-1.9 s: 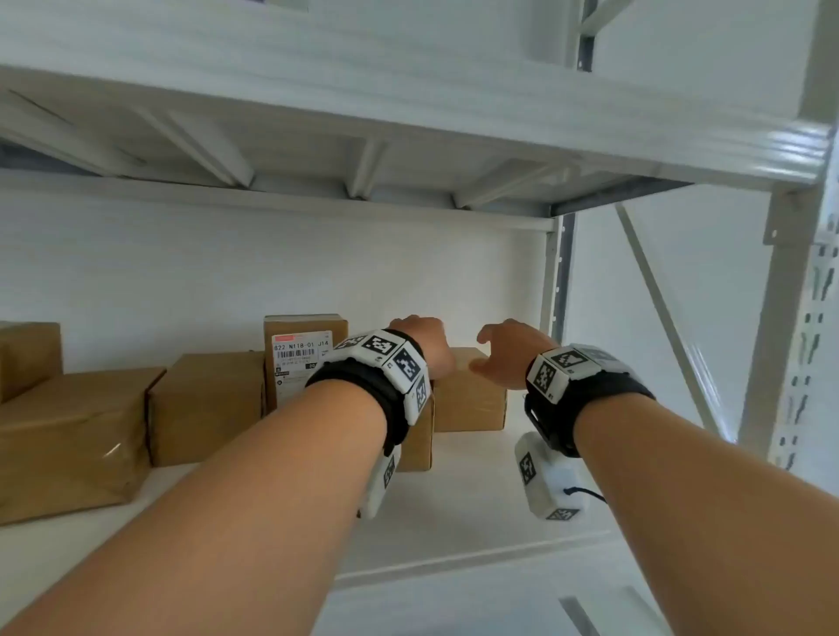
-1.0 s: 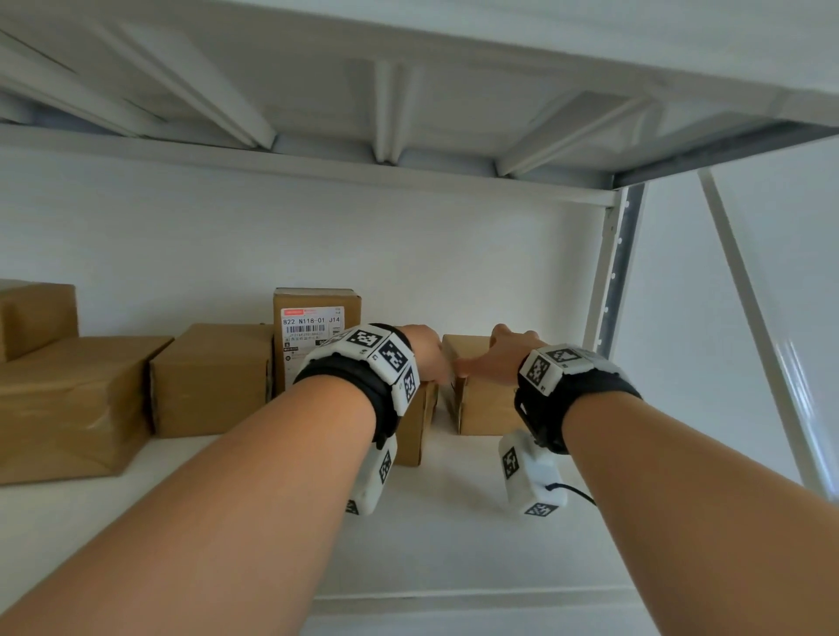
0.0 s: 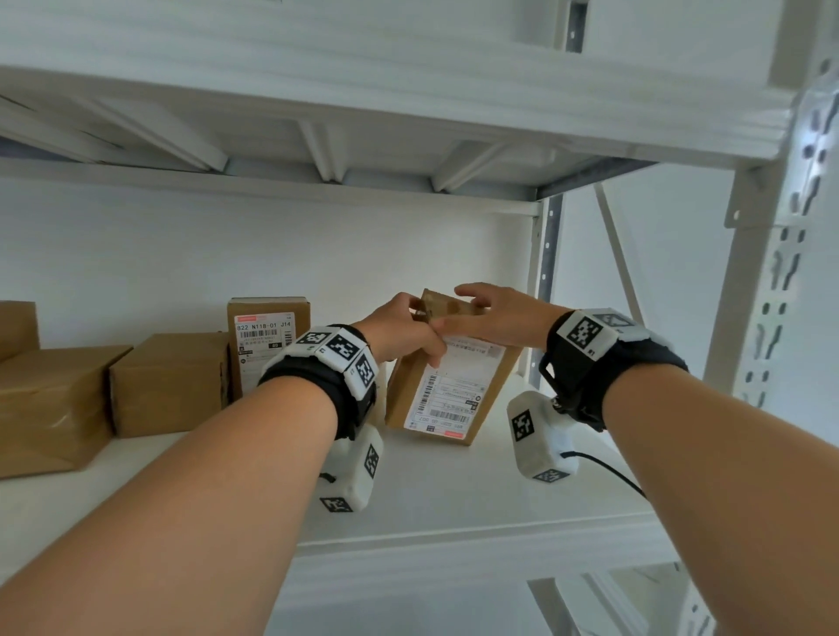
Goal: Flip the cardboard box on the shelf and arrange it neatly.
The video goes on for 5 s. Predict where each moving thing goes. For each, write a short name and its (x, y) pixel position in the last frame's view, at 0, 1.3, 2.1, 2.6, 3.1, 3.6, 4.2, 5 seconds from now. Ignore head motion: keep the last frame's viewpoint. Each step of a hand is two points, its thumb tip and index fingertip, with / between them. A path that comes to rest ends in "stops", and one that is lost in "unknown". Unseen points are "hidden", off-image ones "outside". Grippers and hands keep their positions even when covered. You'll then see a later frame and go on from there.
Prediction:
small cardboard box with red-marked shipping label: (452, 374) (462, 307) (497, 373) (504, 371) (477, 360) stops
cardboard box with R34 barcode label: (356, 402) (356, 402) (356, 402) (356, 402) (356, 402) (356, 402) (302, 395) (319, 348)
left hand: (437, 358)/(427, 313) (443, 298)/(414, 272) (489, 355)/(479, 312) (492, 354)/(475, 299) (413, 336)/(414, 313) (279, 345)/(293, 337) (284, 394)/(284, 366) (308, 367)/(307, 292)
right hand: (432, 323)/(457, 288) (487, 344)/(497, 314) (514, 317)/(514, 312) (522, 315)/(523, 304) (473, 308)/(456, 304) (365, 341)/(365, 345) (324, 374)/(361, 362) (342, 316)/(389, 293)

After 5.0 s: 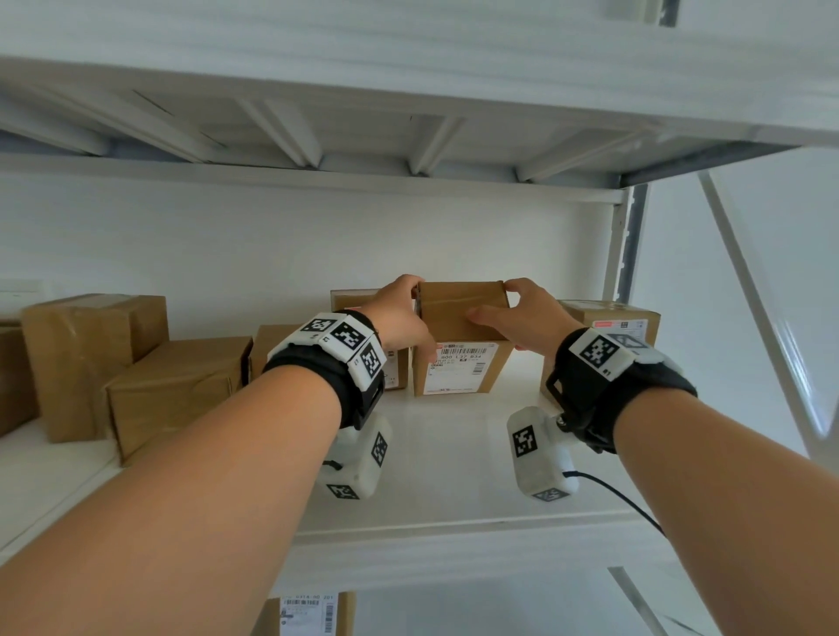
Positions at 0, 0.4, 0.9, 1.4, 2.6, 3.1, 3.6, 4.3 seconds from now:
small cardboard box with red-marked shipping label: (613, 328) (613, 328) (613, 328) (605, 359) (598, 332) stops
cardboard box with R34 barcode label: (461, 338) (490, 348) (529, 352) (539, 354) (507, 345) stops
cardboard box with K22 J14 label: (361, 315) (361, 315) (361, 315) (361, 315) (361, 315) (361, 315) (370, 339) (391, 346)
left hand: (436, 356)/(420, 285) (485, 326)/(459, 276) (505, 324)/(488, 294) (526, 329)/(506, 299) (478, 302)/(460, 280) (371, 291)/(365, 271) (347, 306)/(347, 300) (388, 318)/(355, 275)
right hand: (467, 307)/(501, 284) (505, 287)/(519, 277) (570, 298)/(558, 289) (568, 314)/(563, 312) (531, 279)/(518, 280) (429, 281)/(424, 279) (393, 302)/(392, 285) (402, 281)/(409, 281)

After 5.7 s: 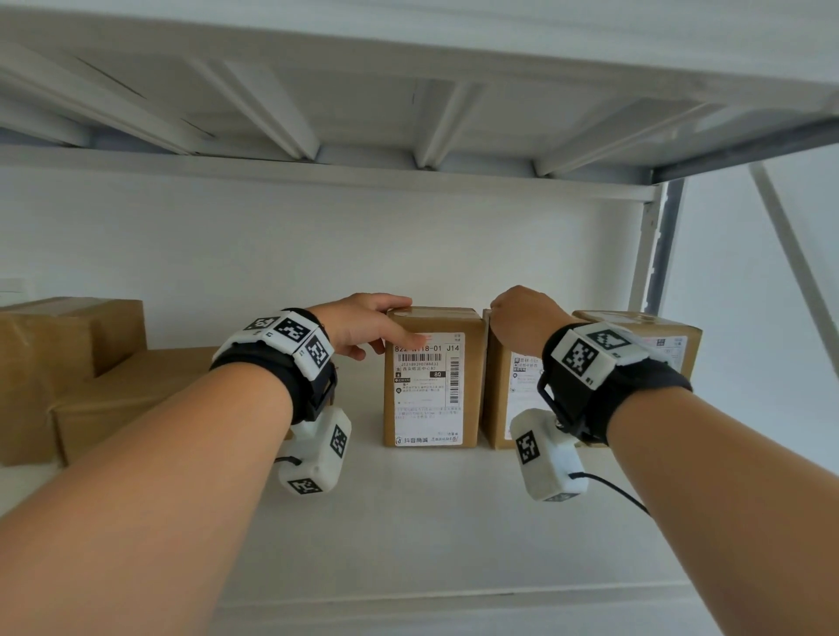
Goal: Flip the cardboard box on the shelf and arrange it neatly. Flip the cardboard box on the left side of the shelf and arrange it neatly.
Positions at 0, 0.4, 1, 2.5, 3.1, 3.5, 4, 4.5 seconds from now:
cardboard box with K22 J14 label: (434, 378) (434, 378) (390, 370) stops
cardboard box with D12 barcode label: (283, 382) (283, 382) (283, 382) (205, 399) (186, 368) (171, 378) (179, 359) (231, 388)
left hand: (423, 341)/(414, 304) (417, 352)/(409, 300) (315, 324)/(327, 309) (185, 392)/(215, 360) (192, 395)/(224, 316) (238, 399)/(262, 295) (238, 347)/(251, 263) (272, 358)/(281, 308)
right hand: (496, 314)/(490, 327) (507, 311)/(502, 330) (401, 284)/(388, 279) (217, 375)/(285, 352) (222, 310)/(294, 313) (237, 272)/(288, 296) (271, 251)/(292, 263) (281, 311)/(287, 316)

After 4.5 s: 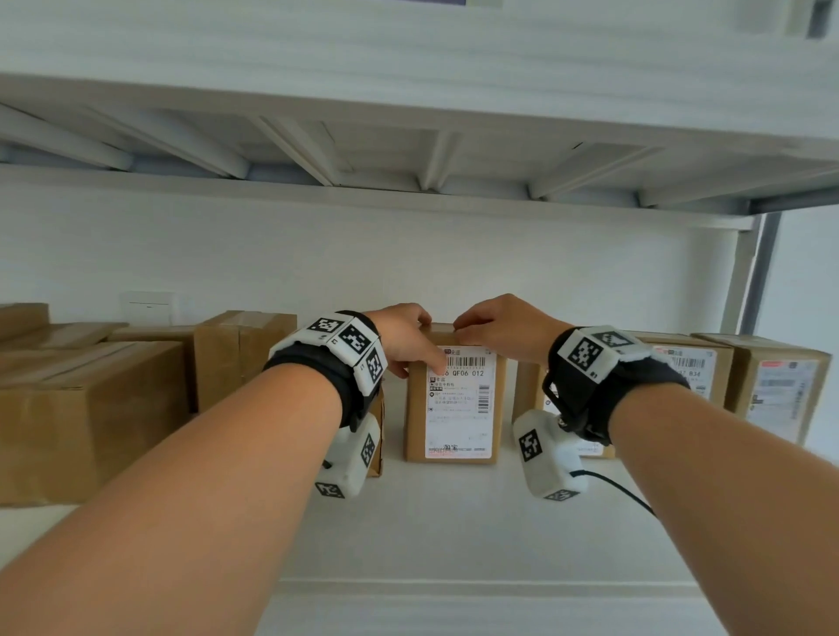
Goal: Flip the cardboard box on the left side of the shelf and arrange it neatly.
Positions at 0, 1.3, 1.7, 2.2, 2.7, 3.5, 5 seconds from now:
cardboard box with D12 barcode label: (455, 396) (481, 389) (483, 389) (457, 377) stops
wrinkled tape-covered cardboard box: (375, 433) (375, 433) (375, 433) (375, 433) (375, 433) (375, 433) (338, 367)
left hand: (443, 371)/(432, 325) (463, 372)/(459, 322) (454, 372)/(450, 308) (375, 334)/(388, 323) (305, 325)/(314, 332) (189, 304)/(214, 306) (269, 381)/(310, 304)
right hand: (456, 329)/(451, 333) (529, 338)/(518, 350) (534, 329)/(519, 326) (476, 311)/(462, 326) (422, 322)/(405, 336) (319, 339)/(317, 340) (291, 315)/(353, 320)

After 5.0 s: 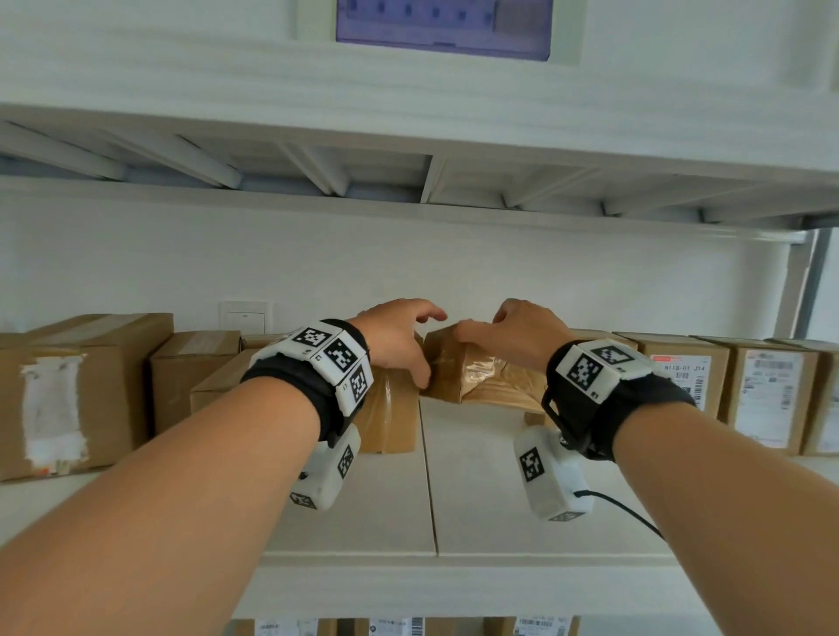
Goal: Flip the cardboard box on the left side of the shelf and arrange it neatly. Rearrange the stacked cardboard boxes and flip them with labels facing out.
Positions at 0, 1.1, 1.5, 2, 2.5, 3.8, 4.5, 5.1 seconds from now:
wrinkled tape-covered cardboard box: (485, 371) (486, 372) (488, 391) (484, 394) (493, 393) (503, 406) stops
cardboard box with blue-marked shipping label: (391, 409) (391, 409) (391, 409) (391, 409) (391, 409) (391, 409) (366, 318) (291, 279)
left hand: (428, 384)/(446, 315) (489, 351)/(466, 300) (481, 371)/(460, 334) (479, 369)/(467, 340) (486, 366)/(478, 353) (291, 308)/(300, 288) (295, 296)/(296, 258) (288, 282)/(294, 218)
right hand: (452, 325)/(489, 329) (508, 315)/(501, 288) (519, 329)/(508, 310) (557, 336)/(539, 324) (563, 337)/(543, 334) (370, 301)/(363, 297) (346, 289)/(373, 251) (295, 262)/(303, 205)

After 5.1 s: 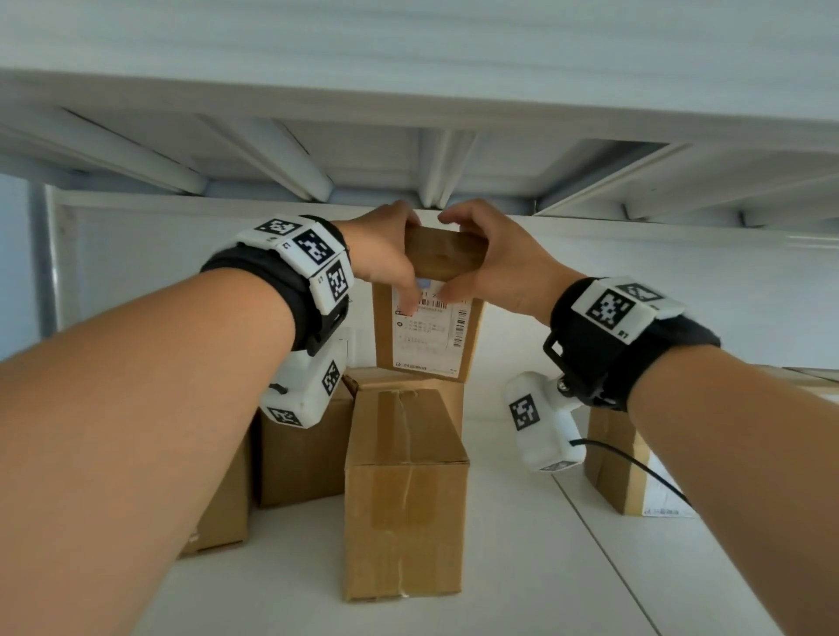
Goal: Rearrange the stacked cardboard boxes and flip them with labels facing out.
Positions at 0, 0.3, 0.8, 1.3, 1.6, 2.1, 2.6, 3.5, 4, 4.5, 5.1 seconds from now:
cardboard box with blue-marked shipping label: (427, 308) (385, 282) (377, 290) (396, 291) (410, 305) (403, 312) (396, 300) (426, 312) (425, 308) (375, 299) (347, 293)
taped cardboard box with red K02 label: (419, 389) (419, 389) (408, 382) (468, 375) (471, 384) (468, 405) (475, 407) (554, 440) (570, 480) stops
long cardboard box with taped seam: (405, 492) (405, 492) (405, 492) (405, 492) (405, 492) (405, 492) (405, 492) (405, 492) (405, 492) (405, 492) (419, 457)
left hand: (420, 312)/(415, 234) (380, 291)/(354, 209) (376, 294)/(348, 221) (395, 294)/(360, 213) (406, 310)/(380, 227) (402, 316)/(369, 238) (398, 308)/(362, 230) (430, 312)/(392, 238) (429, 306)/(390, 232) (380, 295)/(334, 220) (358, 296)/(311, 219)
right hand: (434, 287)/(439, 219) (465, 318)/(436, 319) (429, 387)/(412, 350) (449, 410)/(495, 325) (469, 380)/(496, 339) (498, 372)/(471, 331) (454, 401)/(457, 337) (571, 417)/(517, 357) (533, 411)/(495, 335) (373, 380)/(394, 337) (396, 400)/(424, 373)

